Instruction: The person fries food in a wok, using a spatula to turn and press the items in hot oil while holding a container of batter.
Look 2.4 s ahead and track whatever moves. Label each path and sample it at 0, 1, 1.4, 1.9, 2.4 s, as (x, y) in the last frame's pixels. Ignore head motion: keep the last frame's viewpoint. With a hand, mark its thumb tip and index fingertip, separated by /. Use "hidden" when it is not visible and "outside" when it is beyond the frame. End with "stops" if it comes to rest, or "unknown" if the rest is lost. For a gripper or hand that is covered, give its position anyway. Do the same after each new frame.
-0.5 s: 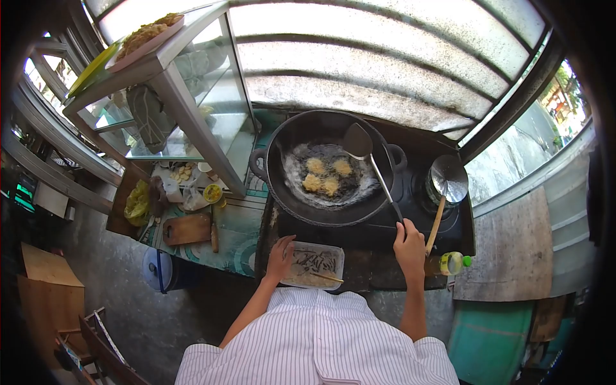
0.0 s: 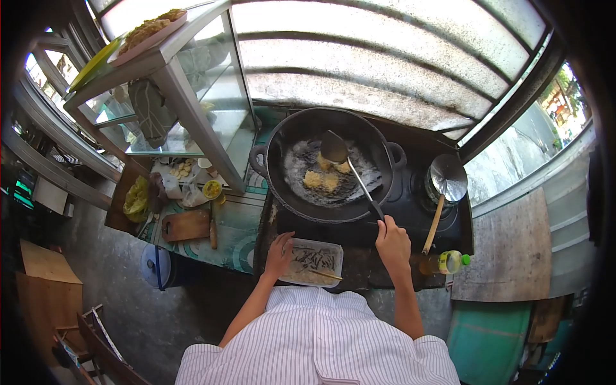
long metal spatula with black handle: (357, 176) (373, 178) (391, 183) (372, 187) (370, 167)
golden fritter: (313, 179) (330, 166) stops
right hand: (381, 223)/(385, 221) (401, 225)/(403, 223) (425, 231)/(428, 229) (406, 230)/(409, 227) (394, 206)/(398, 205)

